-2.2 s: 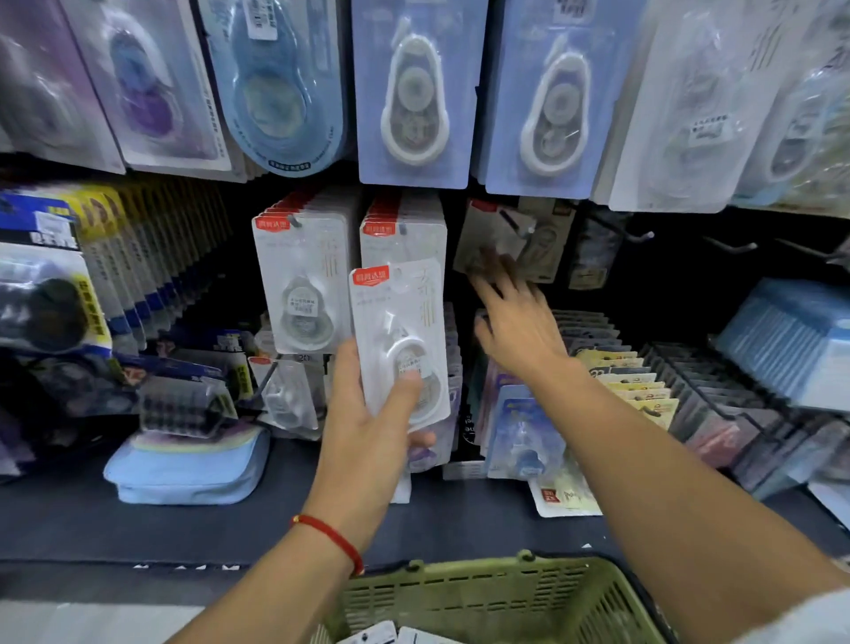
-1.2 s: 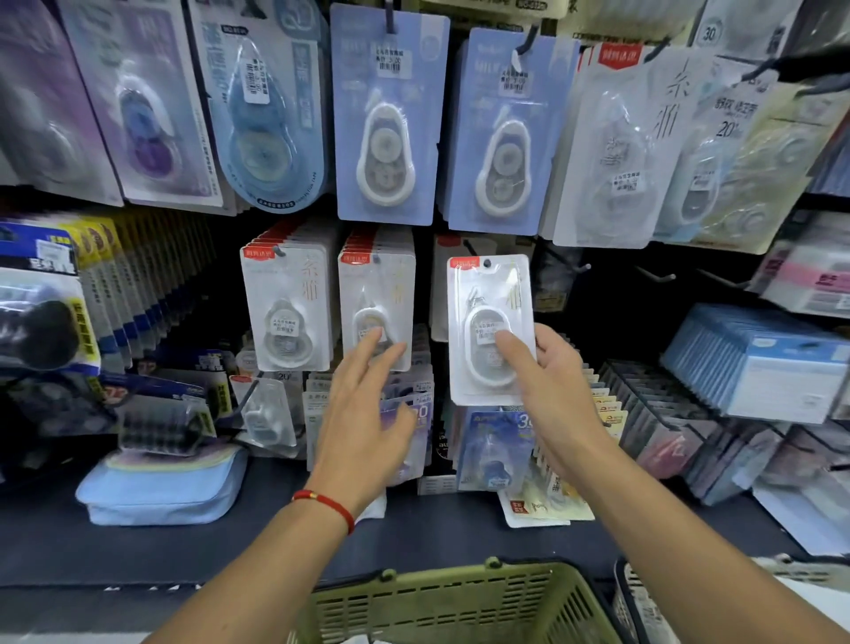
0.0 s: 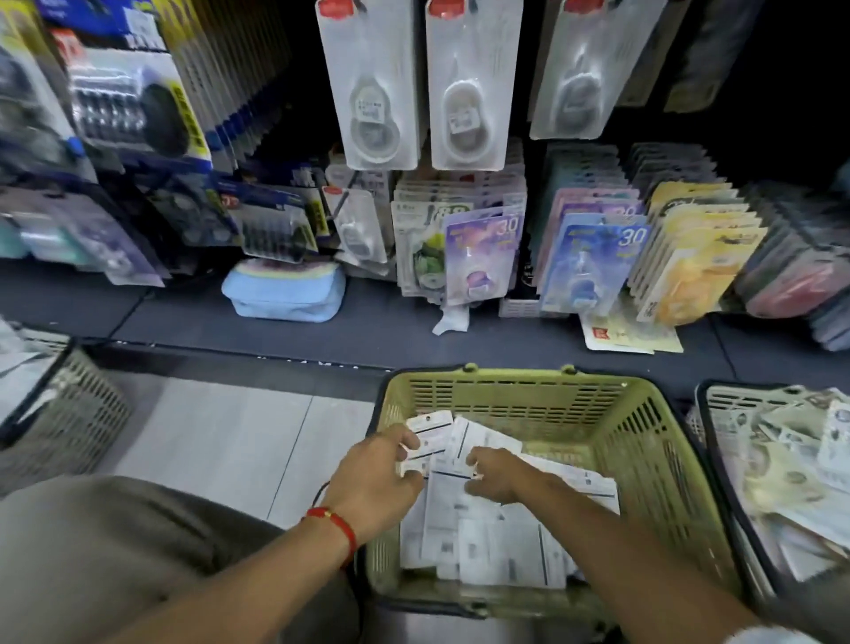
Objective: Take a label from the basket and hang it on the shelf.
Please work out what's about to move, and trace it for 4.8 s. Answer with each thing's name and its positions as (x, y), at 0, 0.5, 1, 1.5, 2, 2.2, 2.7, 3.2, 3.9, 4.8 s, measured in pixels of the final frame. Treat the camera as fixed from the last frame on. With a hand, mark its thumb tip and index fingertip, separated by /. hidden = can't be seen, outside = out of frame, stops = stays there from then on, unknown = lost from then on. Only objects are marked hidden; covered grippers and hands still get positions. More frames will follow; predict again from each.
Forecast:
white correction tape pack: (449, 507) (452, 489) (429, 449) (447, 414) (434, 419) (423, 417) (412, 421) (401, 402) (383, 407) (420, 139)
white correction tape pack: hidden hidden (498, 495) (504, 455) (494, 432) (463, 431) (448, 441) (430, 416) (408, 409) (460, 132)
white correction tape pack: hidden hidden hidden (538, 539) (538, 539) (538, 539) (538, 521) (477, 424) (440, 437) (494, 122)
white correction tape pack: hidden hidden hidden (493, 541) (493, 541) (493, 541) (493, 541) (493, 541) (505, 536) (585, 79)
left hand: (413, 471)/(420, 446) (421, 479)/(420, 451) (434, 463)/(430, 439) (445, 442)/(443, 414) (433, 423)/(437, 416) (466, 460)/(451, 424) (454, 466)/(438, 429) (463, 443)/(447, 404) (445, 455)/(413, 415) (531, 180)/(492, 131)
right hand: (464, 485)/(474, 464) (464, 475)/(458, 466) (512, 540)/(506, 514) (522, 457)/(507, 442) (513, 409)/(509, 430) (488, 402)/(482, 427) (541, 522)/(543, 493) (477, 435)/(469, 414) (484, 513)/(500, 489) (615, 116)/(593, 150)

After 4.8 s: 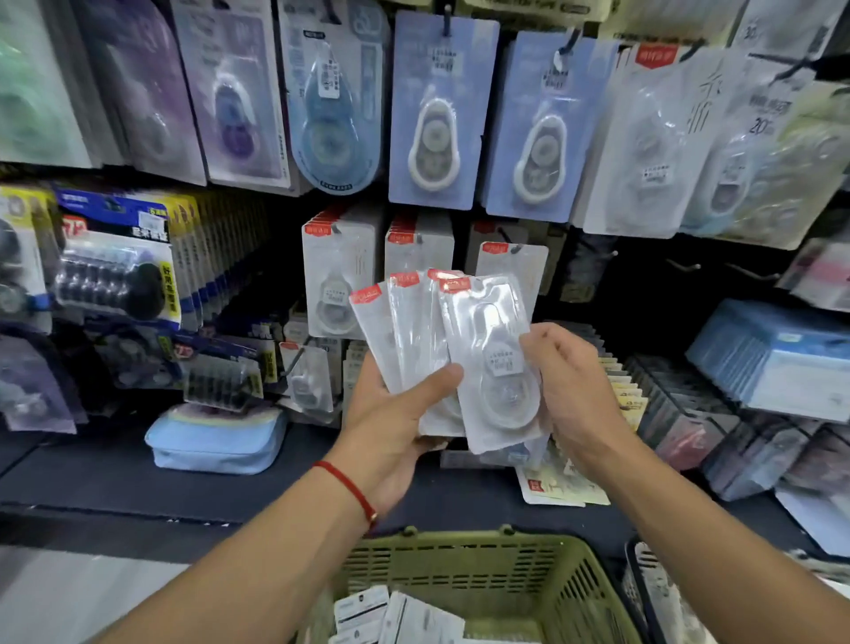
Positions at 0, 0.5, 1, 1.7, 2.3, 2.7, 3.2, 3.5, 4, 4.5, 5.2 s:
white correction tape pack: (377, 332) (361, 316) (358, 308) (372, 309) (369, 311) (407, 329) (409, 330) (434, 329) (509, 305) (517, 303) (496, 275)
white correction tape pack: (409, 332) (387, 316) (385, 309) (427, 335) (424, 335) (490, 316) (520, 307) (510, 288) hidden hidden hidden
white correction tape pack: (436, 339) (433, 339) (433, 334) (527, 307) (504, 288) (504, 288) hidden hidden hidden hidden hidden
white correction tape pack: (491, 361) (517, 292) (492, 270) (492, 270) hidden hidden hidden hidden hidden hidden hidden
left hand: (464, 377)/(433, 332) (432, 360)/(410, 321) (436, 355)/(407, 317) (435, 353)/(415, 318) (432, 352)/(412, 318) (431, 347)/(422, 326) (419, 353)/(418, 327) (433, 353)/(426, 334) (472, 397)/(466, 338) (477, 400)/(474, 341) (428, 384)/(439, 319)
right hand: (520, 332)/(508, 351) (551, 292)/(541, 304) (539, 301)/(541, 309) (529, 305)/(543, 298) (512, 329)/(522, 314) (500, 322)/(504, 323) (532, 305)/(535, 306) (498, 327)/(499, 318) (523, 310)/(514, 310) (532, 300)/(534, 303) (486, 344)/(482, 295)

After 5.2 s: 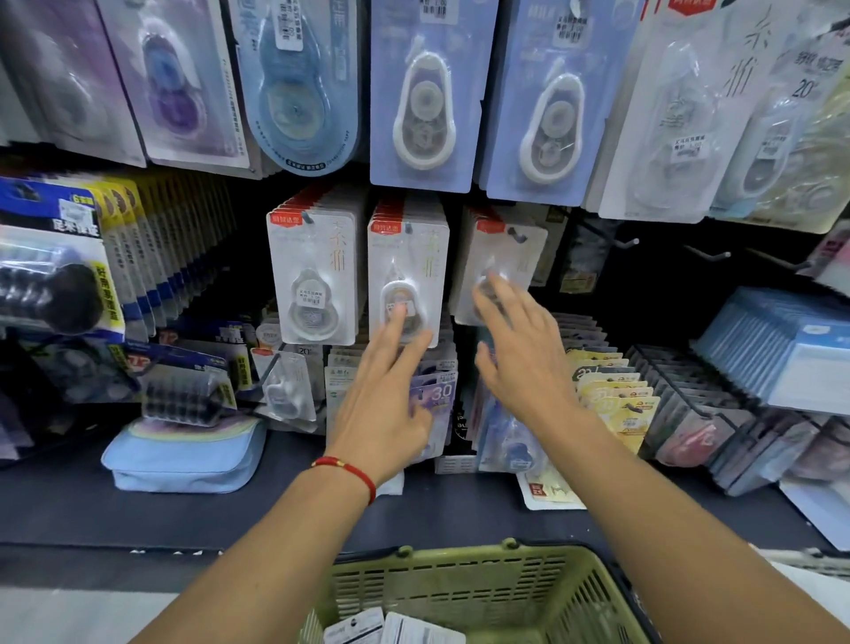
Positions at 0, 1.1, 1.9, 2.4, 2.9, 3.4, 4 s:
white correction tape pack: (498, 268) (474, 259) stops
white correction tape pack: hidden outside outside outside outside outside (316, 605)
left hand: (422, 396)/(433, 321) outside outside outside outside outside outside/(354, 604)
right hand: (487, 346)/(481, 290) (401, 643)/outside outside outside outside outside/(414, 641) (474, 558)/(458, 569)

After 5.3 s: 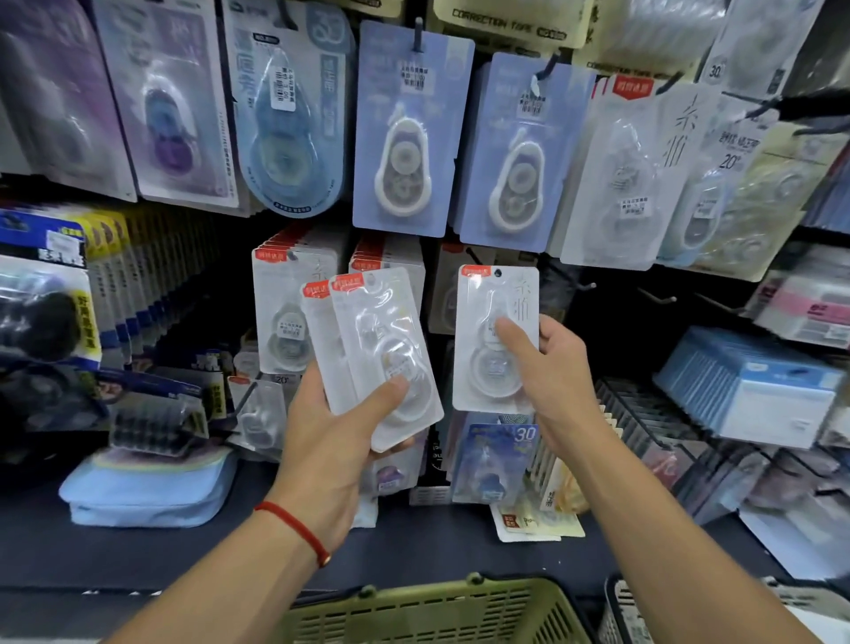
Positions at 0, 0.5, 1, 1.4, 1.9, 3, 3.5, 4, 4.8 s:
white correction tape pack: (325, 345) (331, 345) (391, 371) (385, 369) (414, 366) (480, 320) (466, 293) (462, 309) (462, 309)
white correction tape pack: (388, 356) (393, 357) (475, 354) (496, 343) (485, 310) hidden hidden hidden hidden
white correction tape pack: (497, 339) (488, 335) (471, 269) (471, 269) hidden hidden hidden hidden hidden
left hand: (403, 383)/(375, 340) (407, 387)/(382, 340) (421, 389)/(408, 358) (399, 394)/(397, 356) (422, 397)/(405, 375) (385, 408)/(401, 344) (376, 423)/(405, 353) (329, 594)/(367, 555) outside
right hand: (501, 318)/(498, 316) (491, 324)/(494, 327) (482, 364)/(484, 359) (509, 338)/(508, 333) (453, 378)/(452, 371) (492, 372)/(500, 326) (462, 350)/(455, 295) (433, 513)/(438, 520) outside

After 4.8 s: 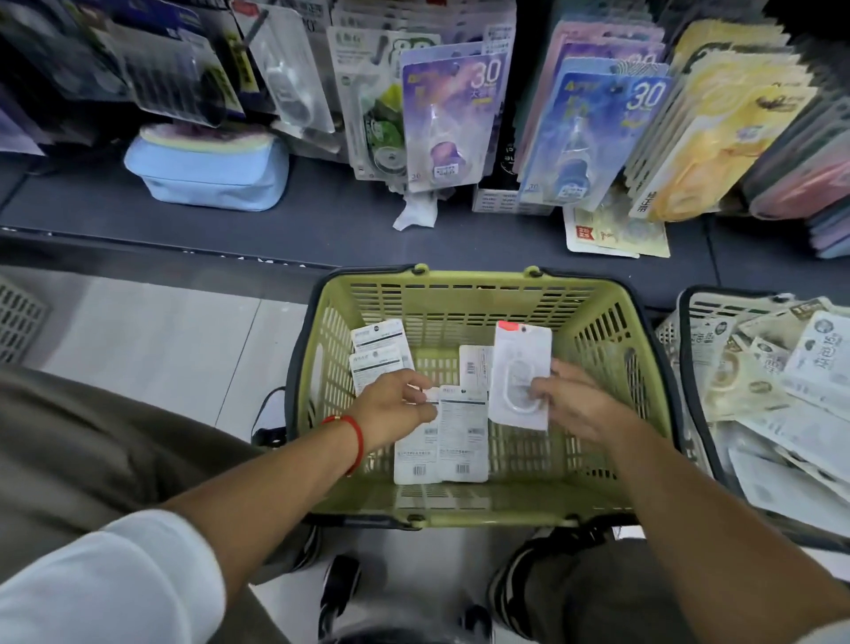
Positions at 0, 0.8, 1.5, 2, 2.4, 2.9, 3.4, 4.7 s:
white correction tape pack: (519, 376) (398, 353) (341, 314) (339, 225) (335, 87) outside outside outside
white correction tape pack: (464, 434) (460, 394) (365, 319) (396, 323) (443, 25) outside outside outside
white correction tape pack: (417, 449) (417, 449) (417, 435) (497, 339) outside outside outside hidden
left hand: (433, 410)/(432, 388) (400, 382)/(398, 352) (383, 362)/(357, 323) (419, 346)/(406, 314) (508, 79)/(484, 44) outside outside outside
right hand: (522, 396)/(517, 367) (460, 393)/(463, 384) (380, 437)/(432, 397) (507, 344)/(485, 323) (572, 50)/(570, 39) outside outside outside

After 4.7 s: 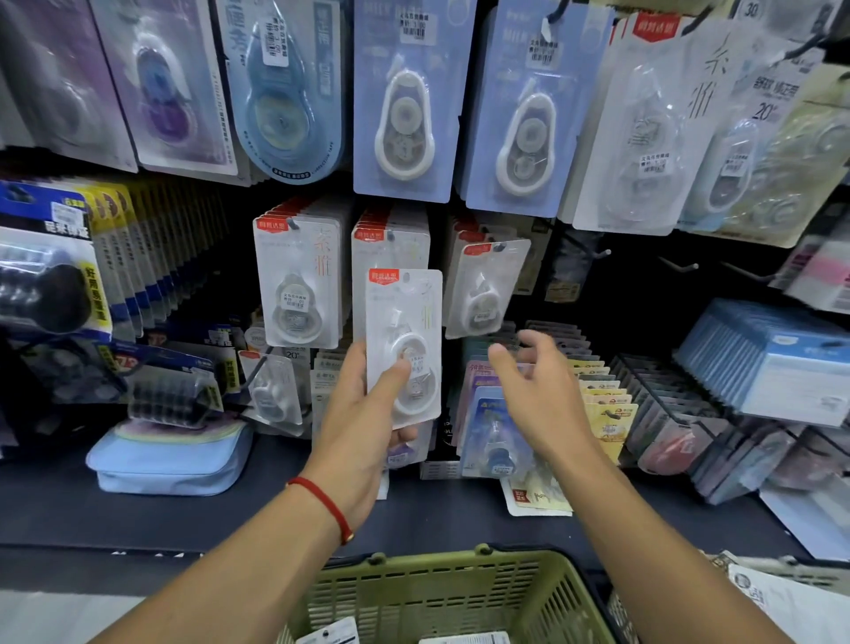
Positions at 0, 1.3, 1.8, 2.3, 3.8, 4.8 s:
white correction tape pack: (404, 345) (482, 282) (472, 349) stops
white correction tape pack: (465, 639) (465, 639) (465, 639) outside outside (284, 621)
white correction tape pack: outside outside outside outside outside (332, 539)
white correction tape pack: (329, 633) (329, 633) (329, 633) (329, 633) (329, 633) (381, 516)
left hand: (404, 359)/(404, 334) (389, 390)/(407, 320) (349, 535)/(389, 486) outside outside/(276, 600) (372, 549)/(359, 502)
right hand: (495, 340)/(513, 328) (469, 353)/(466, 308) (462, 517)/(458, 515) outside (358, 609)/(336, 633) (396, 504)/(406, 505)

